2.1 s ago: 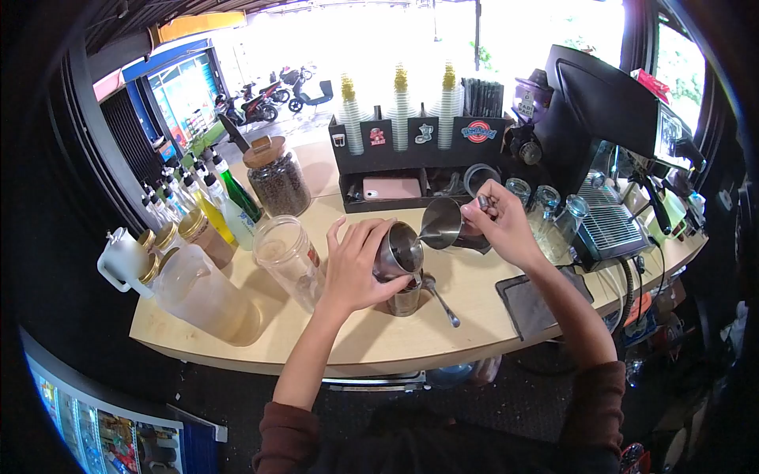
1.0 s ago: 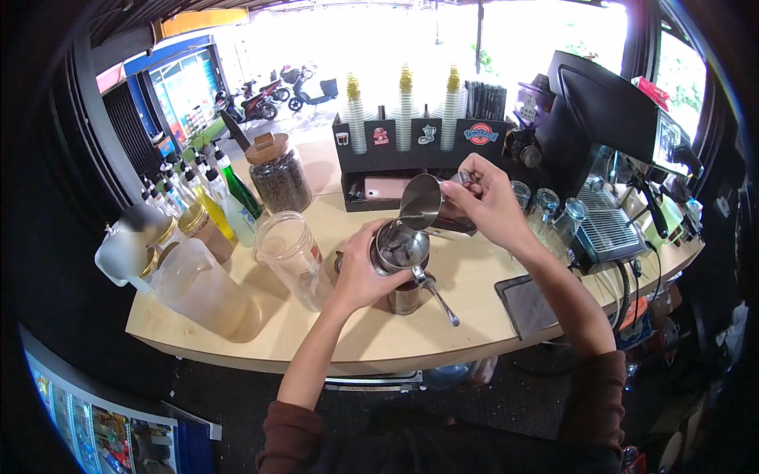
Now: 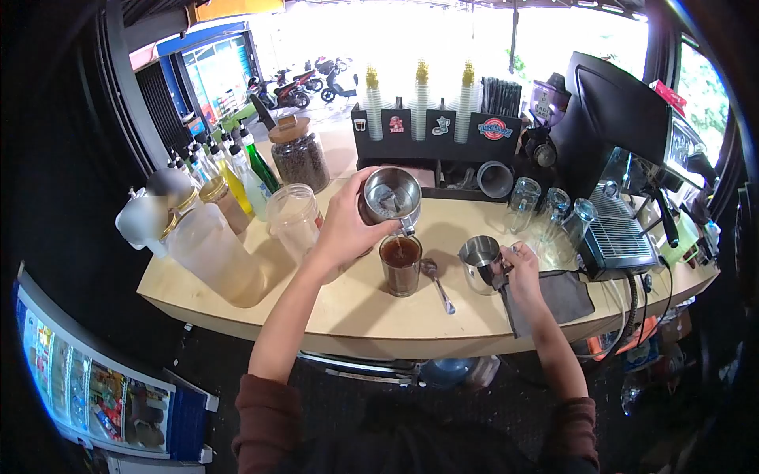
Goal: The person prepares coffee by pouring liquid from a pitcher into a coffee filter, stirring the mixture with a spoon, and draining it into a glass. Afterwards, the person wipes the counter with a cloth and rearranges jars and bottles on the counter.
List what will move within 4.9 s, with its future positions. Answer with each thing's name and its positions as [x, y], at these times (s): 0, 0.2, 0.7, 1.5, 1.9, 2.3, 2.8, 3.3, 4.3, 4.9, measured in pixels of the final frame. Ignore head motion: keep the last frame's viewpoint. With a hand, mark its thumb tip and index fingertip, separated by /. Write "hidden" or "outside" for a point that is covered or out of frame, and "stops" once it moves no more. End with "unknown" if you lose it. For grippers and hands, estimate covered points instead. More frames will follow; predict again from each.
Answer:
steel drip coffee filter: [390, 197] [394, 210] [394, 214] [395, 226] [393, 221] [391, 223] [397, 228] [400, 225] [391, 209] [391, 200]
small steel pitcher: [483, 264] [479, 267] [477, 267] [479, 233] [452, 203] [440, 199] [435, 191] [423, 184] [471, 206] [479, 263]
left hand: [397, 222]/[380, 171] [400, 231]/[382, 184] [403, 242]/[381, 194] [394, 253]/[392, 200] [389, 247]/[393, 199] [388, 247]/[394, 205] [390, 249]/[397, 210] [397, 249]/[398, 202] [395, 236]/[384, 184] [396, 231]/[381, 174]
right hand: [502, 245]/[510, 254] [502, 251]/[508, 259] [502, 258]/[503, 269] [502, 221]/[510, 225] [470, 184]/[487, 189] [453, 182]/[471, 185] [445, 175]/[465, 178] [431, 166]/[452, 168] [491, 186]/[503, 192] [503, 250]/[511, 260]

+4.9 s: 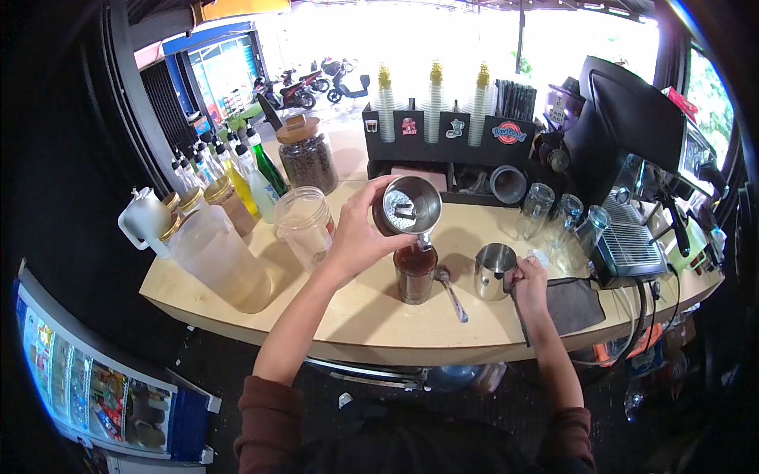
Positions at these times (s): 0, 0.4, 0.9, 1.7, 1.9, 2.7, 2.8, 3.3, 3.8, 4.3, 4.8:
steel drip coffee filter: [409, 206] [412, 222] [406, 227] [402, 225] [418, 217] [507, 250] stops
left hand: [413, 239]/[398, 179] [418, 251]/[403, 194] [414, 255]/[397, 201] [412, 245]/[383, 189] [423, 236]/[406, 178] [519, 268]/[506, 218] [518, 269]/[505, 219] [507, 276]/[489, 220] [378, 265]/[365, 240] [382, 259]/[356, 228] [380, 264]/[347, 228]
right hand: [518, 257]/[525, 267] [523, 263]/[523, 275] [523, 264]/[523, 275] [522, 266]/[521, 277] [524, 266]/[522, 274] [558, 283]/[553, 287] [557, 282]/[553, 287] [555, 284]/[551, 289] [491, 294]/[498, 294] [467, 325]/[475, 322] [478, 339]/[485, 336]

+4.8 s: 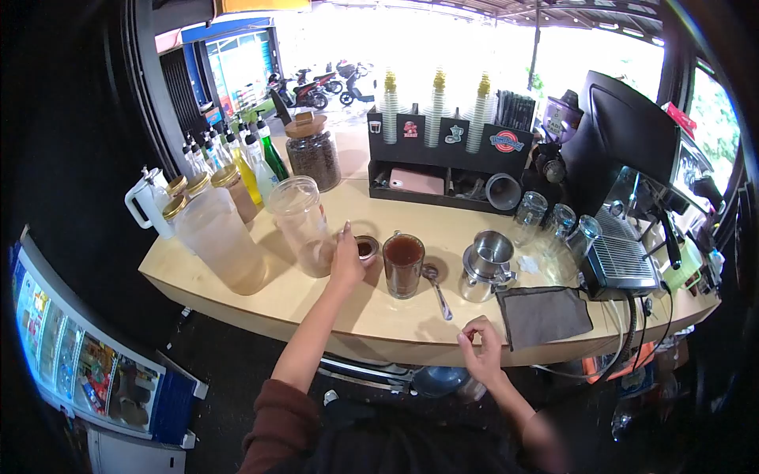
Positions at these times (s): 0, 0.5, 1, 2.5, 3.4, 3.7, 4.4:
round steel filter lid: [364, 248] [355, 290] [345, 371] [378, 368] [373, 369] [371, 394] [501, 314]
left hand: [372, 257]/[344, 220] [368, 308]/[330, 254] [347, 401]/[327, 315] [346, 395]/[339, 378] [344, 398]/[338, 384] [339, 404]/[334, 389] [410, 363]/[410, 333]
right hand: [459, 334]/[466, 331] [421, 343]/[424, 340] [368, 330]/[365, 341] [396, 366]/[394, 373] [387, 375]/[387, 377] [395, 405]/[393, 405] [529, 320]/[526, 318]

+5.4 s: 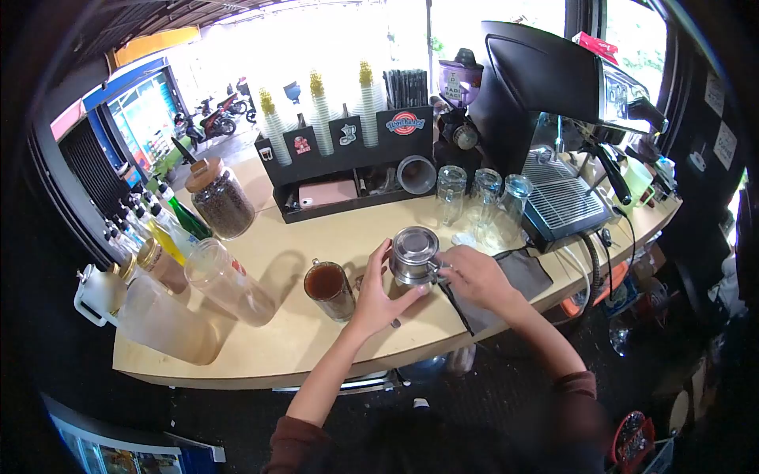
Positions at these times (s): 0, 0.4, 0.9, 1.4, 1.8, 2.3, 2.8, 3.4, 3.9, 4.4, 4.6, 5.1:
steel drip coffee filter: [414, 257] [413, 257] [414, 244] [403, 197] [402, 190] stops
small steel pitcher: [407, 286] [409, 283] [411, 273] [403, 224] [403, 218] stops
round steel filter lid: [415, 244] [410, 245] [414, 232] [403, 185] [402, 178] stops
glass mug of coffee: [330, 290] [330, 290] [330, 290] [330, 290] [330, 287] [326, 284] [336, 227] [364, 204] stops
clear plastic jar: [230, 282] [230, 282] [230, 282] [230, 282] [230, 282] [230, 282] [230, 282] [230, 282] [230, 282] [230, 282] [230, 282] [209, 301]
dark grey cloth: [504, 288] [504, 288] [504, 288] [504, 288] [504, 288] [504, 288] [496, 288] [494, 287] [495, 286] [448, 303] [438, 306] [438, 306]
left hand: [422, 293]/[389, 241] [417, 290]/[387, 246] [405, 278]/[378, 239] [361, 292]/[344, 267] [352, 308]/[320, 277] [348, 298]/[321, 271] [354, 239]/[328, 216] [380, 214]/[355, 194] [385, 215]/[358, 194] [327, 274]/[296, 239] [249, 293]/[196, 299] [238, 317]/[195, 310]
right hand: [440, 273]/[441, 256] [433, 284]/[435, 276] [441, 267]/[441, 266] [422, 220]/[426, 224] [418, 213]/[424, 216] [462, 277]/[471, 256] [463, 286]/[472, 268] [463, 285]/[471, 268] [464, 284]/[472, 268] [417, 306]/[421, 287] [382, 293]/[382, 274] [245, 288]/[235, 275]

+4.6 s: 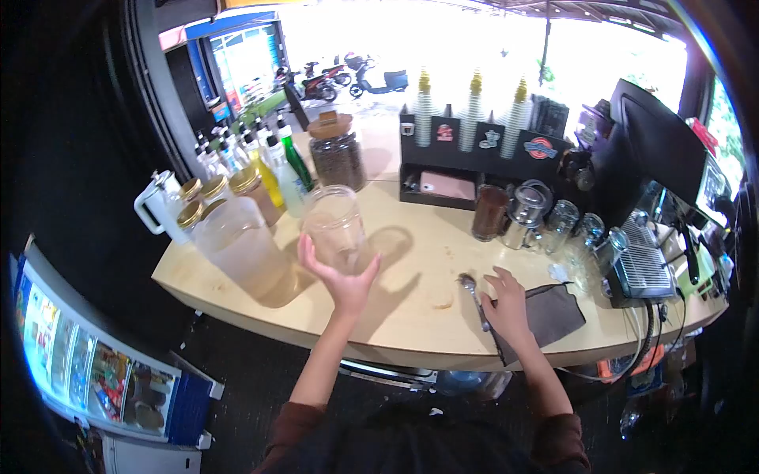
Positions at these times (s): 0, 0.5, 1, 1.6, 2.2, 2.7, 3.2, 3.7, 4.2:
clear plastic jar: [337, 231] [309, 247] [311, 247] [363, 242] [375, 243] [407, 235] [438, 246] [477, 259] [515, 250]
translucent plastic jar lid: hidden hidden [346, 215] [347, 213] [359, 215] [414, 209] [462, 230] [502, 249] [537, 238]
left hand: [371, 253]/[318, 240] [336, 273]/[289, 251] [338, 274]/[295, 250] [386, 270]/[344, 235] [394, 276]/[366, 227] [425, 269]/[381, 223] [440, 288]/[421, 221] [470, 293]/[461, 228] [510, 288]/[500, 229]
right hand: [485, 295]/[491, 278] [344, 248]/[339, 231] [353, 204]/[351, 202] [344, 210]/[333, 181] [371, 248]/[338, 201] [384, 233]/[413, 182] [457, 266]/[436, 199] [483, 239]/[509, 213] [558, 236]/[564, 246]

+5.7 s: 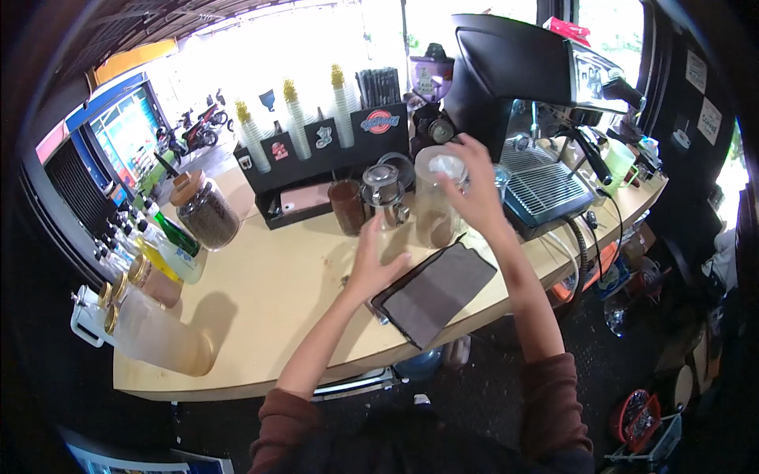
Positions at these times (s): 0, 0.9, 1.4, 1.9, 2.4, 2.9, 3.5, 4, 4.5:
dark grey cloth: [434, 294] [454, 297] [356, 310] [308, 332] [277, 308] [394, 292] [386, 311] [384, 311] [306, 313]
metal spoon: [370, 308] [342, 299] [264, 311] [228, 311] [242, 310] [296, 277] [362, 264] [424, 253] [413, 255]
left hand: [408, 256]/[378, 212] [351, 305]/[338, 294] [269, 321]/[262, 311] [232, 321]/[227, 319] [246, 323]/[242, 322] [294, 282]/[288, 278] [362, 268]/[353, 262] [421, 253]/[413, 247] [194, 368]/[180, 363]
right hand: [447, 172]/[452, 150] [445, 305]/[453, 272] [338, 327]/[324, 297] [291, 351]/[275, 325] [262, 325]/[252, 301] [375, 294]/[385, 263] [368, 320]/[370, 290] [370, 328]/[356, 297] [289, 326]/[279, 299]

